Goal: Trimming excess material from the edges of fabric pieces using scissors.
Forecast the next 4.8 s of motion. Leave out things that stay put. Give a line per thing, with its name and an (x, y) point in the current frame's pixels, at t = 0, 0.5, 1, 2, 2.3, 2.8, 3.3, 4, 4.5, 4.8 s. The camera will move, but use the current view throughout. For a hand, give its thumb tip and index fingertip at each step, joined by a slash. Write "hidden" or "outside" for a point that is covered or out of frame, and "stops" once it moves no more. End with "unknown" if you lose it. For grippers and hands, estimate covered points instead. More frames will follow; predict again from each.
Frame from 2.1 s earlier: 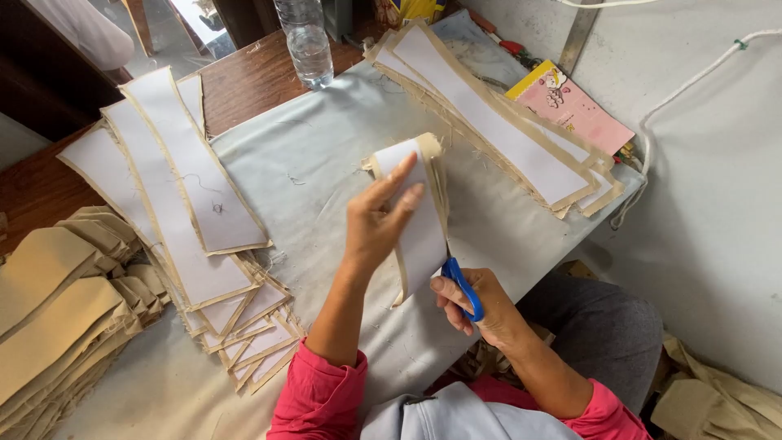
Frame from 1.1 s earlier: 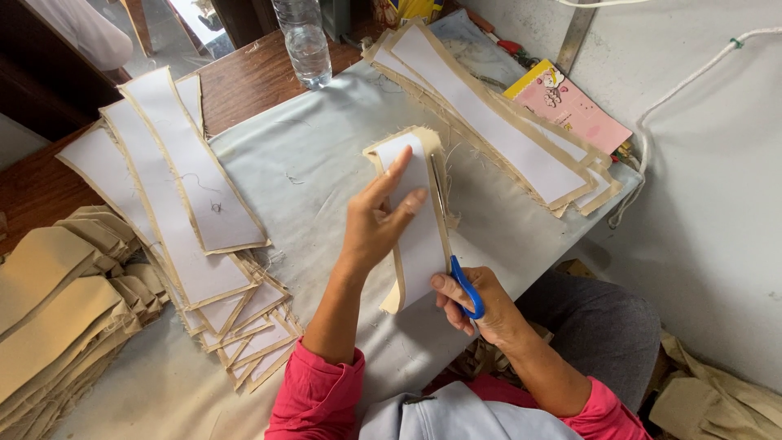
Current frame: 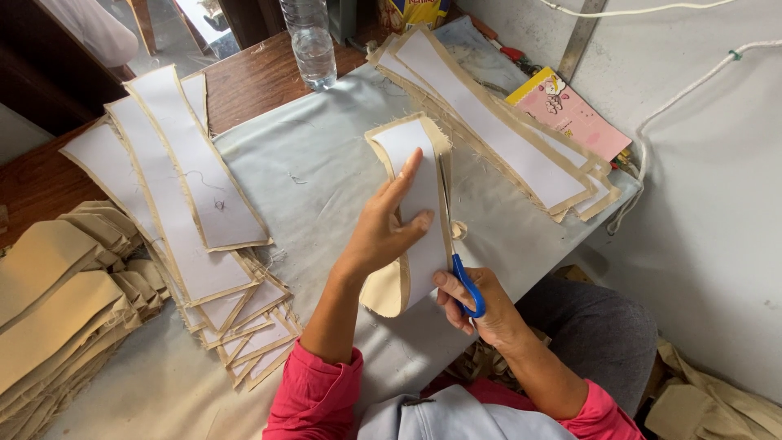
blue-handled scissors: (456, 257) (462, 258) (460, 257) (464, 254) (466, 255) (464, 255) (461, 254) (466, 251) (475, 245) (475, 245)
beige fabric piece with white lining: (419, 220) (423, 220) (423, 220) (428, 226) (428, 226) (428, 226) (424, 231) (430, 238) (441, 250) (441, 250)
left hand: (424, 219)/(417, 156) (429, 226)/(417, 154) (433, 223)/(416, 148) (430, 227)/(427, 149) (433, 229)/(430, 149) (434, 230)/(430, 151) (421, 219)/(421, 163) (434, 229)/(433, 148) (441, 241)/(449, 168) (441, 242)/(449, 169)
right hand: (437, 273)/(436, 302) (443, 271)/(435, 300) (443, 267)/(436, 297) (447, 271)/(444, 306) (449, 269)/(445, 304) (447, 268)/(438, 300) (443, 275)/(442, 305) (449, 269)/(447, 302) (461, 258)/(452, 296) (461, 264)/(450, 294)

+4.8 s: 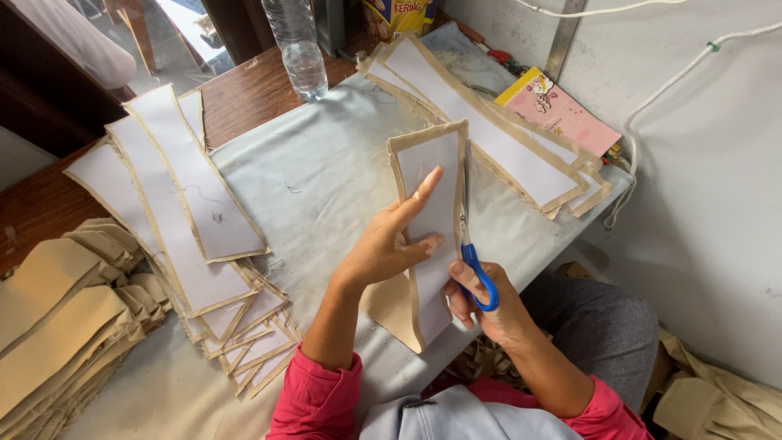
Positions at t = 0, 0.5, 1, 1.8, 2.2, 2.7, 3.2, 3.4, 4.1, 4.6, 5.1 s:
blue-handled scissors: (468, 244) (463, 240) (469, 242) (493, 222) (643, 194) (563, 201) (515, 207) (501, 198) (445, 263) stops
beige fabric piece with white lining: (433, 251) (426, 268) (431, 272) (424, 288) (505, 236) (410, 214) (351, 195) (338, 207) (301, 197) stops
left hand: (433, 243)/(437, 172) (425, 237)/(415, 158) (435, 239)/(422, 156) (427, 257)/(426, 178) (522, 309)/(525, 285) (491, 246)/(434, 189) (355, 190)/(352, 189) (404, 201)/(400, 186) (388, 190)/(374, 176) (398, 190)/(388, 180) (397, 191)/(386, 182)
right hand: (454, 264)/(446, 294) (450, 262)/(449, 301) (453, 261)/(455, 296) (469, 245)/(461, 269) (576, 186)/(579, 191) (502, 214)/(502, 227) (459, 221)/(454, 244) (451, 223)/(454, 235) (433, 301)/(440, 310) stops

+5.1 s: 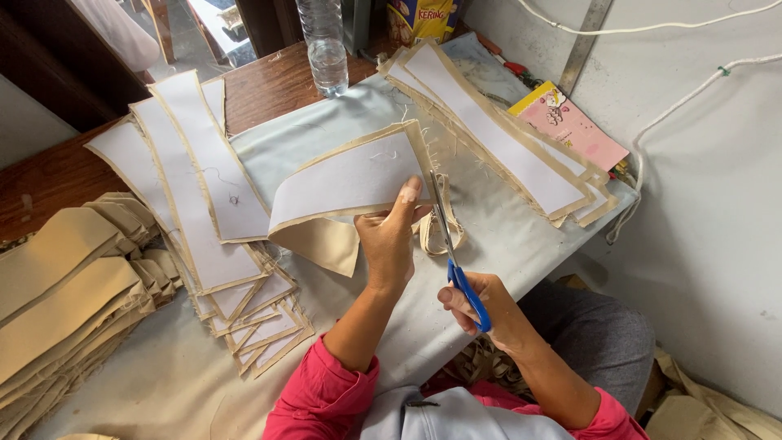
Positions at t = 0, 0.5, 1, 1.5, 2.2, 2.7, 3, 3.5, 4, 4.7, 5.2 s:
blue-handled scissors: (451, 257) (452, 260) (458, 255) (463, 245) (469, 245) (477, 243) (476, 242) (476, 243) (484, 238) stops
beige fabric piece with white lining: (326, 186) (326, 187) (336, 193) (343, 195) (345, 196) (353, 197) (353, 198) (353, 196) (361, 193) stops
left hand: (417, 183)/(406, 174) (413, 182)/(404, 174) (434, 190)/(422, 180) (445, 198)/(437, 193) (453, 201)/(445, 197) (464, 204)/(458, 199) (470, 211)/(461, 204) (466, 210)/(458, 203) (465, 223)/(461, 217) (469, 225)/(468, 217) (467, 222)/(464, 224)
right hand: (438, 291)/(447, 308) (438, 295)/(449, 313) (441, 289)/(450, 306) (448, 284)/(451, 301) (456, 284)/(447, 302) (466, 280)/(452, 294) (464, 277)/(453, 290) (456, 275)/(451, 297) (465, 271)/(459, 296) (475, 266)/(452, 287) (463, 270)/(457, 293)

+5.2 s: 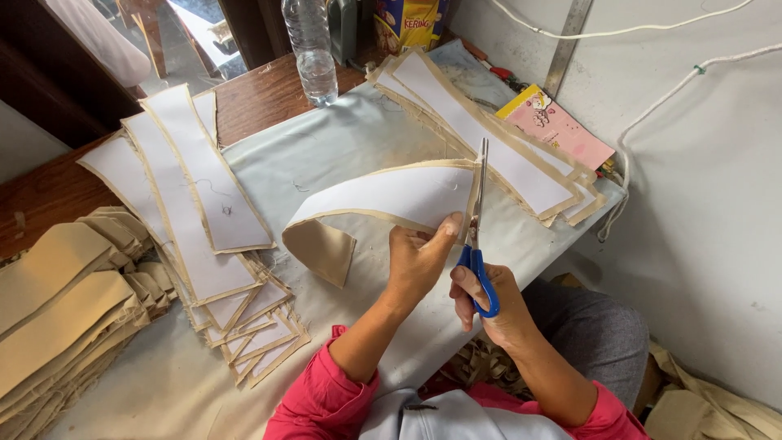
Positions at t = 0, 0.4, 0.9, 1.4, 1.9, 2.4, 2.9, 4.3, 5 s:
blue-handled scissors: (473, 238) (446, 278) (442, 275) (445, 275) (485, 275) (566, 281) (592, 316) (570, 213) (567, 209)
beige fabric piece with white lining: (348, 198) (306, 175) (306, 177) (308, 178) (308, 185) (131, 160) (193, 177) stops
long beige fabric offcut strip: (427, 235) (427, 235) (427, 235) (427, 235) (427, 235) (427, 235) (471, 240) hidden hidden
left hand: (456, 224)/(454, 226) (382, 175)/(398, 187) (384, 177)/(402, 187) (387, 178)/(404, 187) (350, 199)/(368, 208) (211, 133)/(211, 90) (485, 260)/(478, 246) (491, 360)/(471, 321) (442, 384)/(425, 363)
right hand: (453, 271)/(449, 295) (440, 325)/(455, 334) (445, 321)/(454, 330) (438, 321)/(457, 332) (477, 315)/(476, 324) (547, 316)/(545, 342) (572, 343)/(569, 368) (560, 206)/(579, 201) (556, 206)/(573, 200)

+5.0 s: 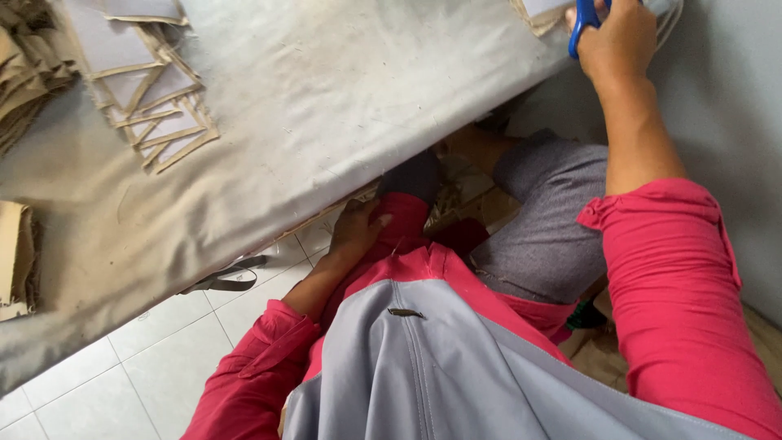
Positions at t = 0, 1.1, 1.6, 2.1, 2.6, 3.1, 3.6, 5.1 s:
blue-handled scissors: (584, 20) outside outside (551, 148) outside (445, 90) (437, 132) (376, 83)
beige fabric piece with white lining: (544, 10) outside outside (429, 68) outside outside outside outside
left hand: (388, 218)/(379, 199) (365, 71)/(380, 70) (327, 26)/(370, 33) outside (372, 18)/(384, 24) outside outside outside
right hand: (571, 15)/(596, 4) outside outside (502, 226)/(496, 202) (392, 39)/(402, 46) (406, 134)/(412, 145) (398, 171)/(404, 169) (349, 123)/(380, 148)

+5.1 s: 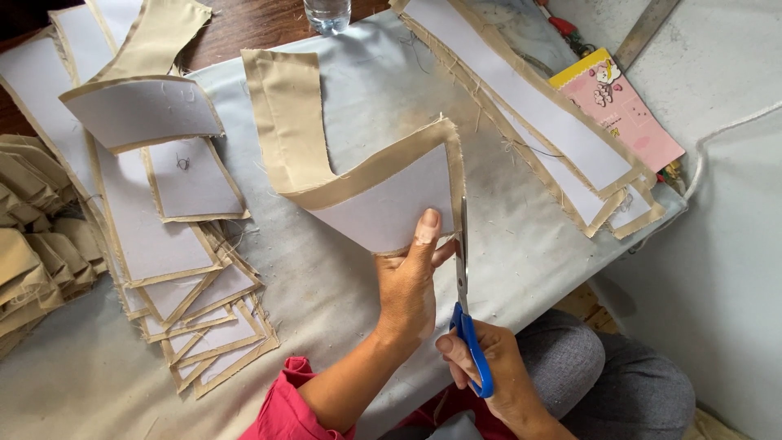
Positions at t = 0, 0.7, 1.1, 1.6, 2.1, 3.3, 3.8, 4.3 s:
blue-handled scissors: (462, 297) (470, 289) (467, 289) (478, 281) (474, 284) (489, 281) (515, 277) (481, 325)
beige fabric piece with white lining: (348, 196) (358, 207) (355, 207) (363, 213) (362, 211) (369, 216) (368, 195) (340, 174)
left hand: (432, 215)/(425, 193) (451, 231)/(446, 208) (446, 228)/(437, 201) (461, 242)/(458, 222) (459, 240)/(452, 214) (474, 254)/(476, 237) (456, 245)/(462, 237) (396, 232)/(410, 215)
right hand: (438, 341)/(472, 369) (445, 330)/(448, 350) (444, 331)/(449, 354) (453, 323)/(456, 355) (449, 323)/(451, 353) (459, 319)/(460, 358) (487, 317)/(460, 325) (468, 380)/(460, 387)

